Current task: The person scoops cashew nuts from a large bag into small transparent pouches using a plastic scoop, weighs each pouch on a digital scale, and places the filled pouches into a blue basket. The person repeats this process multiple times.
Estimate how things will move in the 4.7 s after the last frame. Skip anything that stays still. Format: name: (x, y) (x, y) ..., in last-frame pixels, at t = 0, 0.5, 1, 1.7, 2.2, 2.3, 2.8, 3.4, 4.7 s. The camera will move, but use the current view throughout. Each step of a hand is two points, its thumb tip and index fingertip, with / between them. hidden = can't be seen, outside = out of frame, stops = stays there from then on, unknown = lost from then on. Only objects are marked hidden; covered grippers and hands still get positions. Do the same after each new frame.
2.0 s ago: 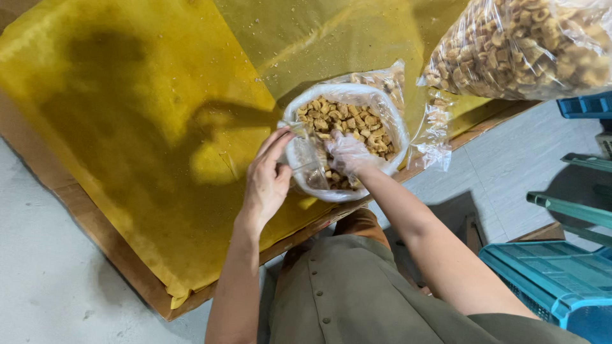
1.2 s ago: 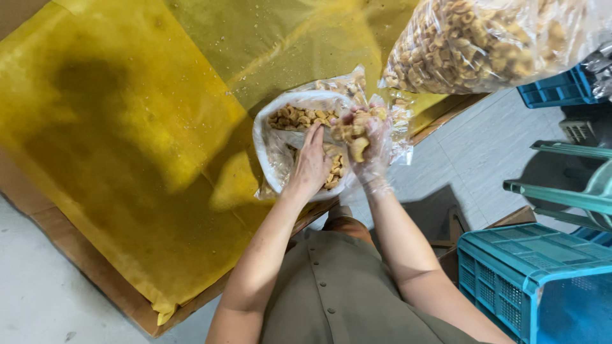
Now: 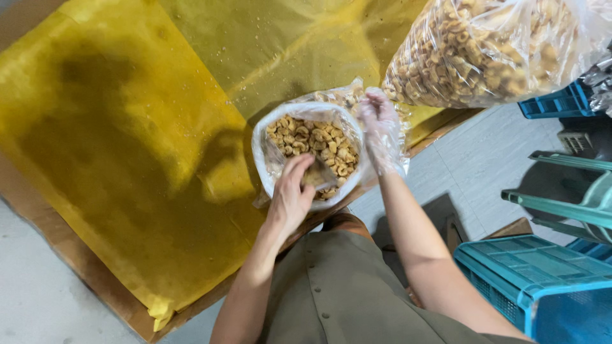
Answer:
clear stand-up pouch of cashews: (317, 175) (288, 167) (289, 165) (269, 165) (272, 168) (275, 169) (318, 158) (343, 155) (290, 176)
open bag of cashews with rolled white rim: (309, 153) (307, 149) (316, 142) (316, 150) stops
left hand: (306, 179)/(308, 152) (281, 181)/(277, 153) (280, 184)/(276, 154) (259, 179)/(248, 149) (263, 182)/(252, 150) (266, 184)/(256, 151) (320, 170)/(310, 136) (342, 169)/(330, 132) (282, 185)/(281, 157)
right hand: (362, 98)/(364, 90) (338, 99)/(328, 91) (350, 88)/(349, 85) (296, 175)/(295, 147) (313, 170)/(310, 149) (314, 169)/(311, 149) (365, 131)/(360, 115) (384, 132)/(389, 120) (331, 199)/(322, 167)

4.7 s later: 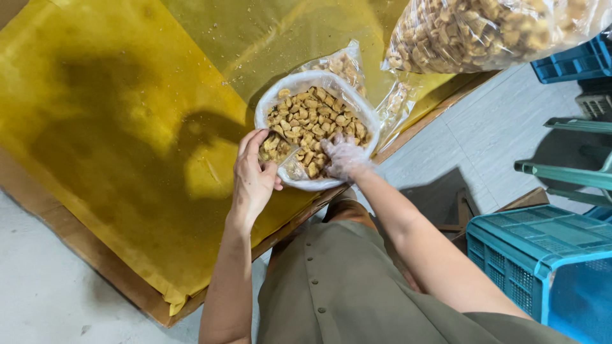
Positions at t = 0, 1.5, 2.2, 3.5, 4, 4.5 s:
clear stand-up pouch of cashews: (278, 151) (343, 130) (316, 132) (312, 128) (318, 134) (287, 135)
left hand: (270, 162)/(267, 130) (340, 150)/(334, 114) (308, 154)/(306, 119) (301, 147)/(303, 112) (305, 148)/(312, 118) (273, 148)/(277, 121)
right hand: (328, 174)/(316, 140) (374, 121)/(377, 109) (381, 94)/(386, 86) (344, 120)/(339, 108) (375, 112)/(375, 88) (358, 117)/(350, 114)

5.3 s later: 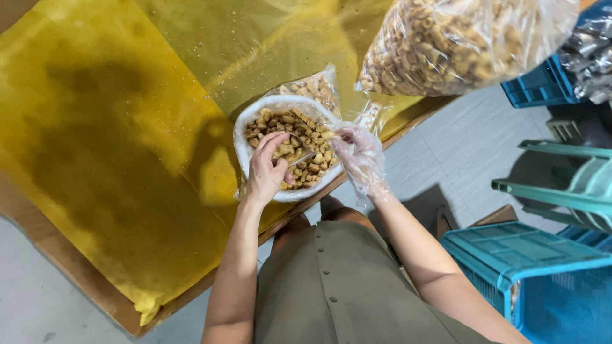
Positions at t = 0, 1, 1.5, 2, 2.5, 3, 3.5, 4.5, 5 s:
clear stand-up pouch of cashews: (295, 152) (436, 272) outside outside outside outside (531, 316) (395, 197) (369, 165)
left hand: (283, 162)/(289, 135) (427, 269)/(448, 262) outside outside outside outside (592, 321)/(576, 303) (408, 218)/(406, 197) (366, 202)/(368, 165)
right hand: (331, 143)/(336, 133) (481, 281)/(488, 278) outside outside outside outside (486, 335)/(481, 309) (393, 216)/(381, 198) (386, 205)/(373, 186)

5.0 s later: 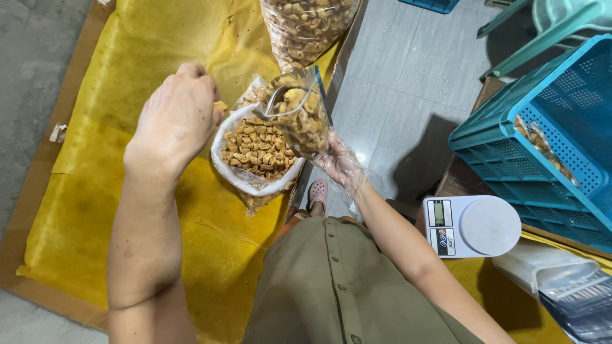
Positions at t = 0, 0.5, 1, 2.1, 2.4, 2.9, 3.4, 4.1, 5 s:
clear stand-up pouch of cashews: (300, 115) (315, 120) (370, 187) (459, 197) (497, 183) outside outside outside outside
left hand: (233, 117)/(216, 94) (296, 91)/(286, 98) (366, 145)/(349, 143) (431, 150)/(418, 137) (469, 136)/(466, 122) outside (578, 168)/(600, 166) outside/(611, 140) (558, 227)/(554, 218)
right hand: (333, 133)/(319, 129) (347, 144)/(338, 149) (372, 139)/(372, 138) (475, 167)/(467, 165) (501, 154)/(493, 156) outside outside outside outside

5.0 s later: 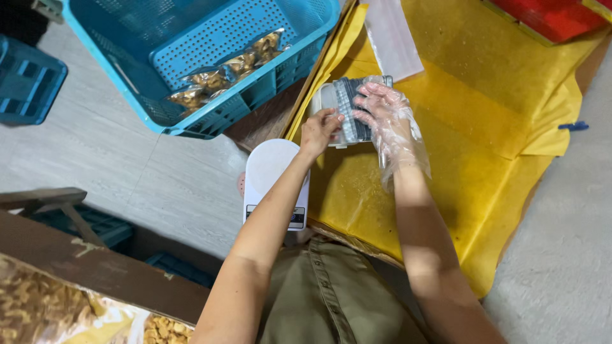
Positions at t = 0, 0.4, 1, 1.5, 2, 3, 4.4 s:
empty silver-backed stand-up pouch: (361, 110) (325, 116) (132, 334) outside outside outside outside
left hand: (340, 118)/(334, 111) (293, 133)/(294, 129) (151, 323)/(151, 321) outside outside outside outside
right hand: (370, 101)/(372, 87) (339, 107)/(337, 95) outside outside outside outside outside

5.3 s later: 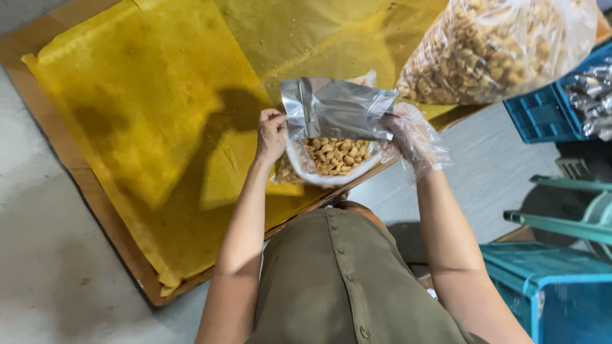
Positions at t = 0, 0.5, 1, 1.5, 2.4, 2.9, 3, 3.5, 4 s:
empty silver-backed stand-up pouch: (337, 110) (336, 109) (314, 108) (247, 124) (234, 129) (238, 127) (238, 125) (266, 120) (273, 134)
open bag of cashews with rolled white rim: (335, 145) (335, 145) (335, 145) (314, 131) (318, 132) (325, 129) (325, 126) (323, 125) (318, 138)
left hand: (283, 126)/(287, 116) (278, 119)/(284, 119) (305, 114)/(306, 112) (236, 132)/(238, 112) (223, 143)/(219, 119) (224, 140)/(223, 117) (223, 138)/(223, 114) (249, 137)/(253, 111) (259, 141)/(262, 121)
right hand: (383, 120)/(385, 116) (386, 100)/(384, 98) (309, 113)/(306, 104) (325, 102)/(334, 70) (347, 89)/(346, 76) (295, 168)/(293, 160) (299, 166)/(300, 164) (276, 166)/(272, 160) (305, 142)/(313, 106)

